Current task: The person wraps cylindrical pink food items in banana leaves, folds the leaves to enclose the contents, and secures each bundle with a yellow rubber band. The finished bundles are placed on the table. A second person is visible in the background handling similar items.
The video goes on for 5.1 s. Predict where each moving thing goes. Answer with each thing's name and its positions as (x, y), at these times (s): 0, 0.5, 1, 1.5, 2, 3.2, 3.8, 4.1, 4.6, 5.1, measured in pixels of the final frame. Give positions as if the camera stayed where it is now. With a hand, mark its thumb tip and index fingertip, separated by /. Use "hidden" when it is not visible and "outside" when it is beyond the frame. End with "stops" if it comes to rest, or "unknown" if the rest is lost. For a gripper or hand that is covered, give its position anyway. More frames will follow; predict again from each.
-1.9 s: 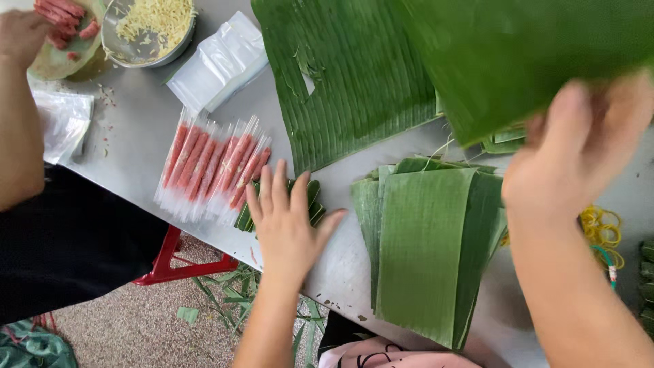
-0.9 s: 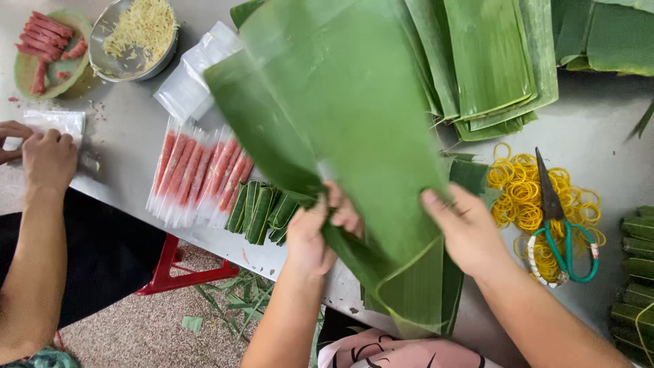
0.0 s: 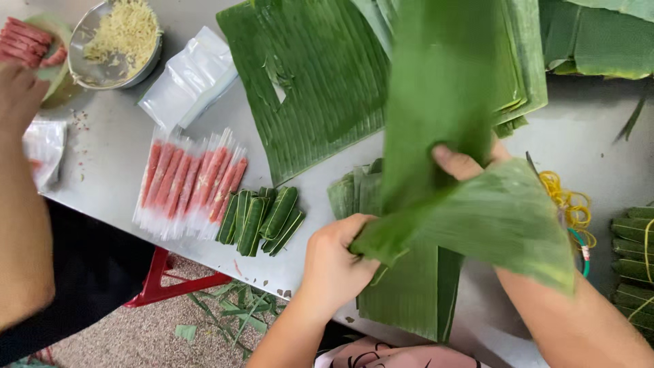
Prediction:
light green banana leaf: (441, 87) (522, 35) (471, 54) stops
bunch of banana leaf strips: (475, 220) (366, 325) (163, 211) (187, 236) (272, 168) (189, 250) (438, 171) (439, 151) (462, 163) (170, 203)
left hand: (385, 256)/(381, 231) (358, 295)/(338, 277) (227, 228)/(236, 181) (237, 209)/(252, 192) (347, 216)/(332, 196) (176, 326)/(198, 322) (408, 234)/(398, 238) (417, 242)/(399, 219) (419, 257)/(413, 243) (228, 222)/(236, 207)
right hand: (444, 150)/(445, 123) (514, 21)/(506, 20) (352, 249)/(342, 194) (397, 249)/(391, 263) (483, 204)/(462, 213) (590, 130)/(598, 122) (470, 183)/(455, 162) (465, 193)/(435, 173) (452, 194)/(439, 182) (326, 236)/(307, 201)

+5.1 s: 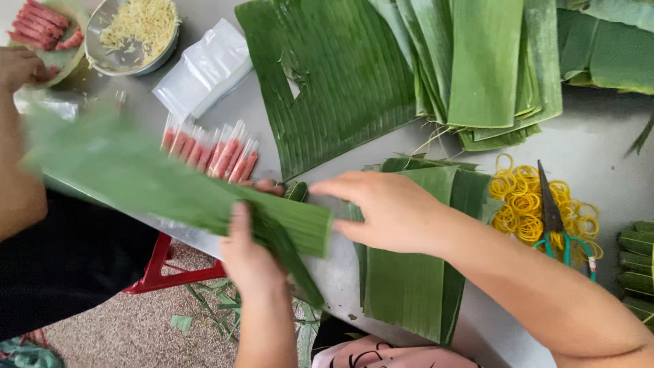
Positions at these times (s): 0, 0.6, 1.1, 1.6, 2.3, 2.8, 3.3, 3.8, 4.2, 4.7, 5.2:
bunch of banana leaf strips: (184, 184) (228, 182) (232, 107) (96, 183) (194, 153) (381, 169) (341, 143) (357, 135) (266, 163) (382, 135) (395, 275)
large dark ribbed banana leaf: (327, 82) (319, 47) (295, 115) (317, 72) (312, 70) (313, 85) stops
left hand: (240, 207)/(247, 193) (278, 209)/(264, 172) (261, 138)/(276, 126) (108, 168)/(109, 162) (277, 221)/(269, 194) (360, 222)/(363, 189) (369, 210)/(376, 197) (395, 221)/(401, 210) (322, 186)/(325, 179) (394, 243)/(404, 225) (399, 234)/(412, 231)
right hand: (336, 227)/(319, 191) (341, 106)/(340, 90) (354, 157)/(311, 144) (394, 75)/(364, 40) (327, 117)/(327, 76) (455, 97)/(448, 103) (389, 198)/(386, 169) (401, 207)/(413, 196) (560, 120)/(541, 136) (446, 215)/(474, 141) (428, 321)/(415, 249)

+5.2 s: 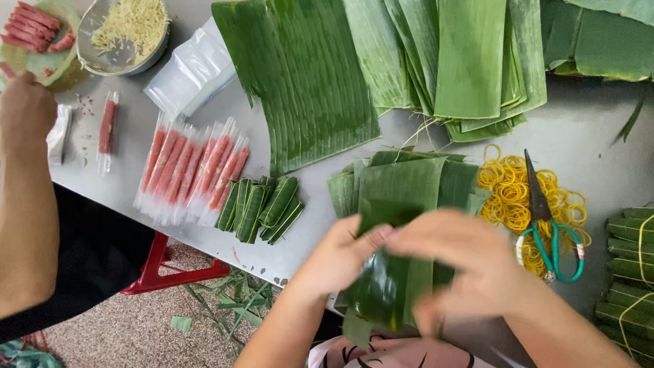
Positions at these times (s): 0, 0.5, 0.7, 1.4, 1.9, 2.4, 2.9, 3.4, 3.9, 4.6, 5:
bunch of banana leaf strips: (383, 271) (387, 243) (361, 222) (167, 300) outside (178, 323) (454, 288) (401, 222) (389, 224) stops
green-handled scissors: (542, 215) (543, 211) (538, 215) (320, 320) (217, 359) (352, 290) (535, 213) stops
pink meat stick in plastic: hidden hidden hidden hidden hidden hidden hidden hidden (205, 152) (270, 149) (376, 237)
left hand: (388, 230)/(401, 227) (397, 246)/(396, 251) (362, 215)/(372, 213) (184, 285)/(138, 266) (153, 351)/(116, 326) (208, 326)/(203, 280) (431, 302)/(441, 278) (386, 308)/(389, 279) (217, 154)/(208, 152) (278, 179)/(272, 162) (350, 229)/(359, 232)
right hand: (413, 315)/(400, 244) (526, 237)/(546, 226) (535, 262)/(565, 256) (341, 361)/(333, 341) (229, 340)/outside (355, 321)/(362, 291) (468, 294)/(461, 261) (418, 271)/(398, 241) (400, 278)/(384, 241) (383, 274)/(384, 226) (413, 245)/(412, 253)

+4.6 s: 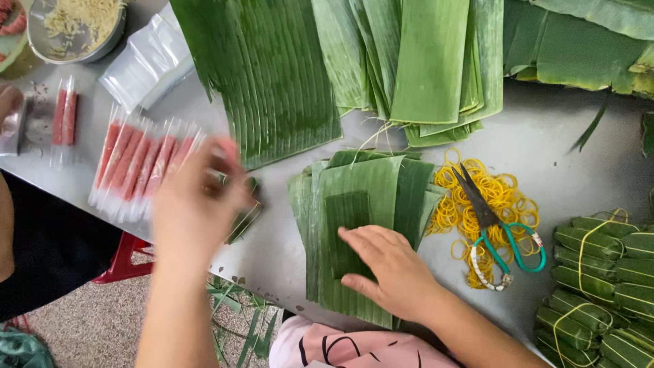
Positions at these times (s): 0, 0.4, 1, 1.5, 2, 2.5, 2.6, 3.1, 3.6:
bunch of banana leaf strips: (349, 230) (349, 230) (359, 231) (349, 222) (349, 209) (354, 212) (356, 233) (361, 235) hidden
pink meat stick in plastic: (225, 155) (341, 240) (362, 254) hidden hidden hidden hidden hidden hidden
rectangular banana leaf sheet: (376, 204) (376, 204) (376, 204) (376, 204) (376, 204) (360, 237) (361, 223) (361, 204) (364, 198)
left hand: (234, 186)/(227, 168) (313, 234)/(324, 235) (352, 280)/(345, 255) (348, 250)/(346, 235) (352, 241)/(348, 228) (353, 319)/(354, 292) (351, 317)/(355, 285) (362, 237)/(353, 227) (362, 242)/(356, 229)
right hand: (345, 279)/(346, 230) (378, 248)/(379, 254) (374, 271)/(374, 251) (364, 259)/(363, 236) (363, 238)/(356, 217) (370, 239)/(366, 215) (369, 259)/(367, 233) (381, 253)/(385, 226) (376, 248)/(375, 229)

